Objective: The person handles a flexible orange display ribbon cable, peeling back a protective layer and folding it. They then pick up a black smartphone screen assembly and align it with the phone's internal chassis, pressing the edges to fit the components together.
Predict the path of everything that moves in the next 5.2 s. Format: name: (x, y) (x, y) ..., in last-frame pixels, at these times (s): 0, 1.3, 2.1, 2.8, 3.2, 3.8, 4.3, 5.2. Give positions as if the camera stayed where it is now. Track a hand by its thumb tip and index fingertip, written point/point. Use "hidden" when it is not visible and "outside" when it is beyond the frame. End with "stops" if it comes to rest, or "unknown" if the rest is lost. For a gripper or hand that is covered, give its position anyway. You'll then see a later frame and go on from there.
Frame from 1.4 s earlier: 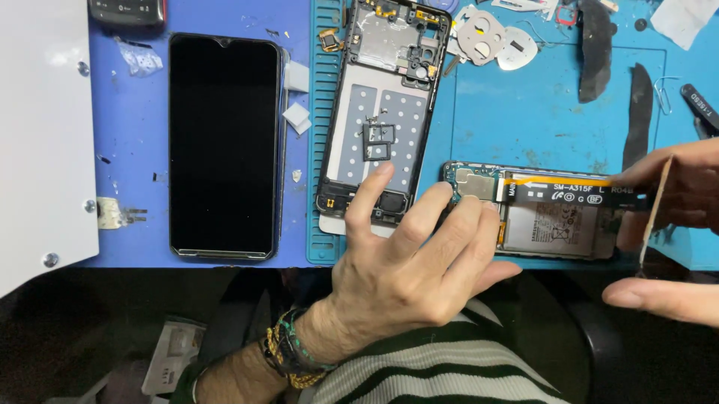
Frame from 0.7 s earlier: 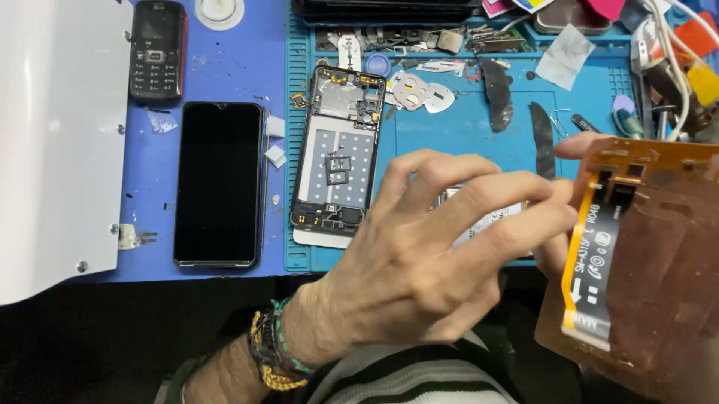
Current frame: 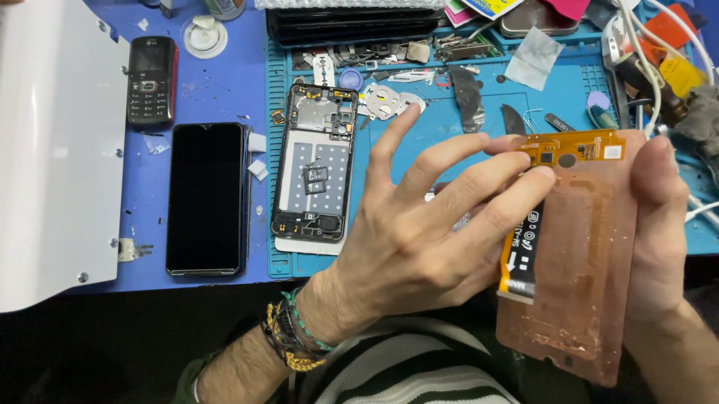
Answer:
phone screen assembly with orange ribbon cable: (573, 252) (552, 249) (570, 247) (588, 237) (512, 223) (513, 226) (504, 230) (513, 229)
left hand: (521, 220)/(546, 168) (506, 197)/(502, 169) (504, 199)/(504, 179) (393, 257)/(392, 239) (401, 262)/(380, 234) (418, 257)/(388, 221) (428, 258)/(397, 220) (426, 256)/(400, 221)
right hand: (668, 151)/(581, 160) (645, 170)/(544, 173) (651, 197)/(534, 147) (573, 316)/(534, 177) (505, 284)/(473, 164) (501, 290)/(469, 170) (492, 289)/(465, 173) (498, 296)/(469, 179)

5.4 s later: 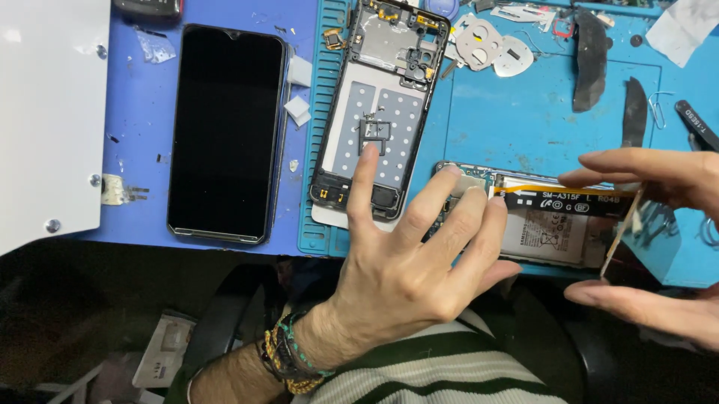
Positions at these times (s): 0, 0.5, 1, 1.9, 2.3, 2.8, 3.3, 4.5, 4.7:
left hand: (520, 252)/(498, 202) (511, 244)/(491, 204) (513, 245)/(491, 199) (512, 242)/(489, 198) (515, 233)/(486, 201) (519, 237)/(488, 196) (510, 243)/(481, 204) (503, 259)/(478, 212) (513, 267)/(492, 196)
right hand: (582, 299)/(599, 145) (580, 291)/(607, 136) (573, 298)/(597, 147) (566, 296)/(584, 151) (565, 298)/(582, 152) (565, 297)/(580, 153) (563, 295)/(578, 154) stops

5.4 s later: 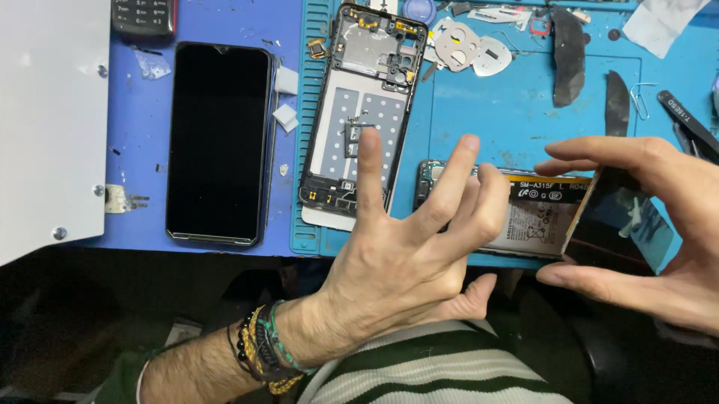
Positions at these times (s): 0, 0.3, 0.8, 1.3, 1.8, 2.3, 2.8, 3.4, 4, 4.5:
phone screen assembly with orange ribbon cable: (620, 221) (615, 219) (614, 222) (610, 222) (609, 222) (608, 223) (613, 220) (612, 220) (612, 221) (605, 217)
left hand: (492, 255)/(466, 181) (484, 263)/(465, 190) (467, 270)/(472, 197) (450, 268)/(460, 214) (456, 263)/(461, 206) (447, 267)/(467, 197) (440, 270)/(475, 193) (439, 263)/(469, 196) (439, 271)/(471, 226) (448, 269)/(480, 222)

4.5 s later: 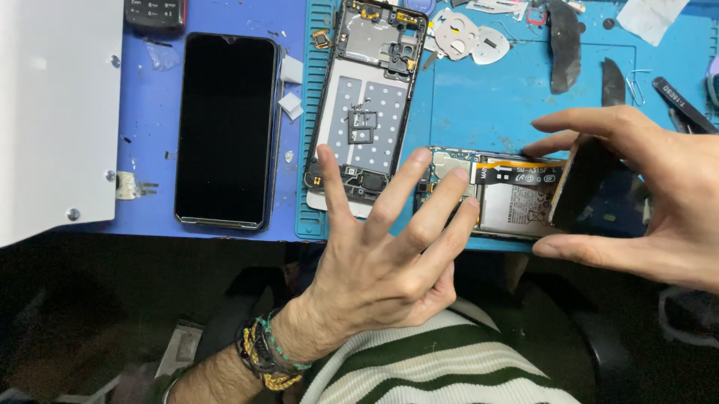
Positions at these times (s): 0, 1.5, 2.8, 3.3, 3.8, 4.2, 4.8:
phone screen assembly with orange ribbon cable: (601, 189) (595, 211) outside (707, 199) (673, 200) (718, 198) outside
left hand: (448, 247)/(478, 197) (562, 229)/(597, 133) (681, 266)/outside (601, 247)/outside (608, 238)/outside (629, 241)/outside (673, 242)/outside
right hand: (550, 256)/(549, 116) (559, 254)/(555, 138) outside outside outside outside (715, 277)/outside

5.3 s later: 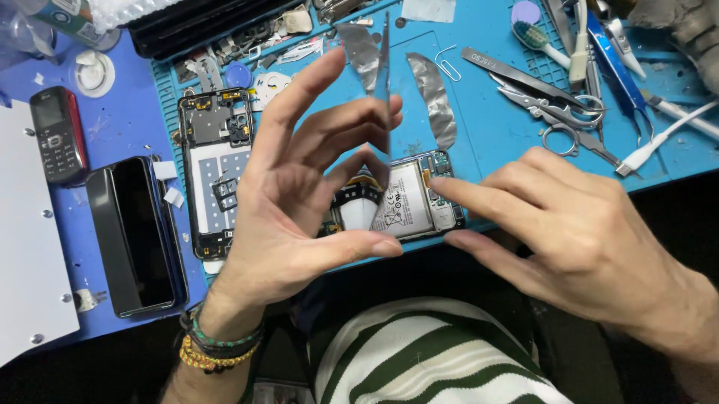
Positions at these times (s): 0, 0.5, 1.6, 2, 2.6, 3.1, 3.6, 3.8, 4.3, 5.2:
phone screen assembly with orange ribbon cable: (384, 129) (430, 149) (485, 153) (472, 147) (512, 162) (528, 154) (519, 153) (509, 176) (502, 192) (502, 170)
left hand: (397, 257)/(330, 59) (426, 261)/(362, 74) (466, 251)/(389, 39) (464, 247)/(375, 34) (481, 252)/(424, 43) (493, 248)/(423, 33) (490, 250)/(417, 37) (492, 260)/(429, 57) (491, 265)/(423, 71) (489, 258)/(408, 52)
right hand: (462, 236)/(440, 183) (429, 233)/(433, 223) (417, 261)/(436, 258) (415, 259)/(435, 254) (421, 264)/(448, 266) (424, 261)/(454, 265) (443, 254)/(467, 238) (454, 255)/(468, 226) (470, 275)/(447, 223) (477, 262)/(473, 220)

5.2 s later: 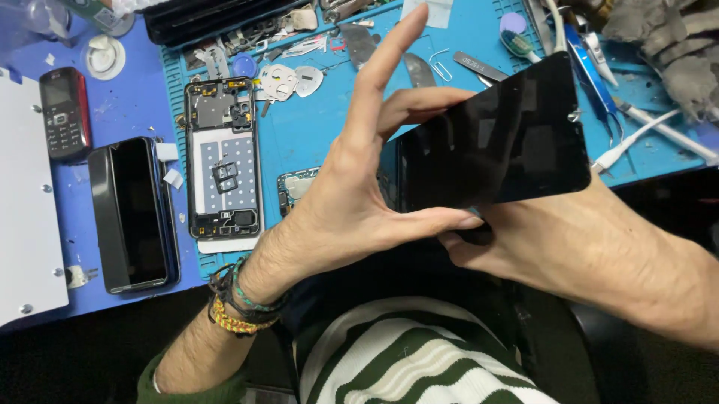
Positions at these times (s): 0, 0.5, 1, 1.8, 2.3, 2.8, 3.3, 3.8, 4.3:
phone screen assembly with orange ribbon cable: (492, 140) (495, 145) (492, 159) (464, 181) (444, 179) (467, 174) (469, 180) (425, 179) (377, 188)
left hand: (477, 226)/(415, 27) (482, 225)/(425, 26) (484, 227)/(428, 45) (464, 228)/(437, 68) (457, 194)/(411, 92) (303, 268)/(269, 188) (305, 258)/(273, 189) (302, 263)/(267, 194) (282, 257)/(270, 193)
right hand: (465, 241)/(463, 202) (471, 244)/(460, 211) (471, 248)/(468, 227) (598, 311)/(570, 251) (500, 216)/(494, 91) (523, 219)/(482, 113) (526, 230)/(486, 125) (472, 233)/(429, 147) (366, 263)/(329, 206)

